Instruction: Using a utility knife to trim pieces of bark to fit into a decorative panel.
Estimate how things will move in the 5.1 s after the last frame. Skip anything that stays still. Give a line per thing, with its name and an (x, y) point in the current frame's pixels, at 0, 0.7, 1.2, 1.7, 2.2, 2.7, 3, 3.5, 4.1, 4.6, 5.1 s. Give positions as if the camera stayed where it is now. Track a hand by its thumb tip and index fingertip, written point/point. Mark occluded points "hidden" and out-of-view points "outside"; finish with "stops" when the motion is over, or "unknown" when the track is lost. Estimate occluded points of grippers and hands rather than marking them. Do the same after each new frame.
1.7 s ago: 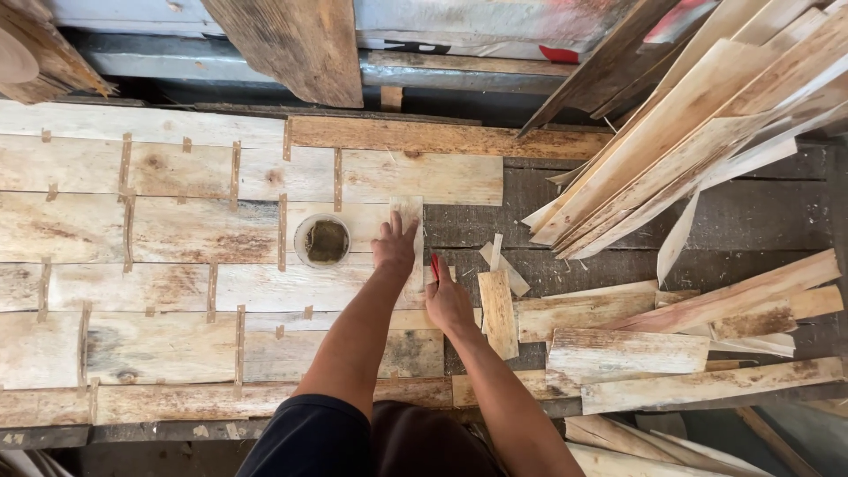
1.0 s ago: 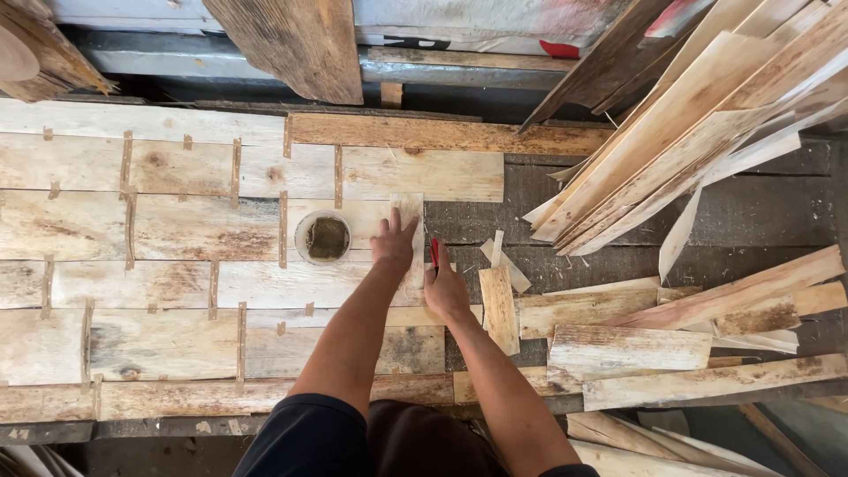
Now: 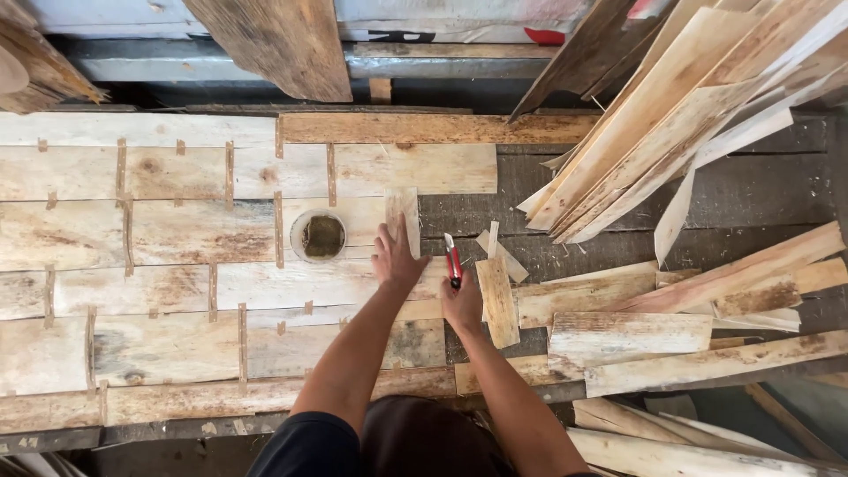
red utility knife: (453, 261) (509, 250) (539, 250) (472, 222) (466, 214) (461, 226) (460, 230) (452, 241) stops
rectangular brown-streaked bark piece: (403, 227) (385, 238) (385, 235) (384, 236) (384, 237) (390, 236) (395, 236) (395, 238) (396, 239) (399, 237) (407, 236)
short narrow pale bark strip: (502, 257) (502, 257) (514, 240) (451, 251) (446, 243) stops
left hand: (430, 261)/(397, 212) (414, 276)/(391, 244) (412, 278)/(391, 244) (412, 276)/(387, 241) (411, 276)/(385, 242) (411, 278)/(390, 242) (416, 279)/(394, 242) (417, 279)/(394, 243) (417, 279)/(395, 244) (418, 279)/(398, 244) (426, 275)/(408, 238)
right hand: (444, 280)/(453, 282) (511, 270)/(521, 261) (528, 253)/(535, 248) (467, 245)/(469, 243) (461, 235)/(463, 232) (457, 238)/(465, 229) (459, 244)/(466, 228) (456, 254)/(457, 235) stops

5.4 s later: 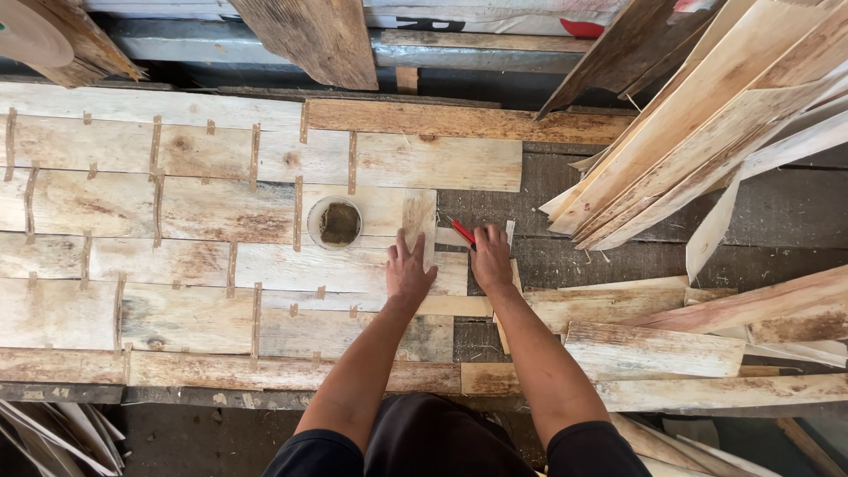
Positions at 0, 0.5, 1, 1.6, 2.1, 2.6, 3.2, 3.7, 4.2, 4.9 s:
red utility knife: (462, 232) (462, 232) (461, 232) (463, 231) (441, 253) stops
right hand: (470, 250)/(474, 230) (470, 250)/(475, 229) (470, 250)/(474, 231) (467, 248)/(476, 229) (434, 273)/(453, 247) (431, 271)/(448, 244) stops

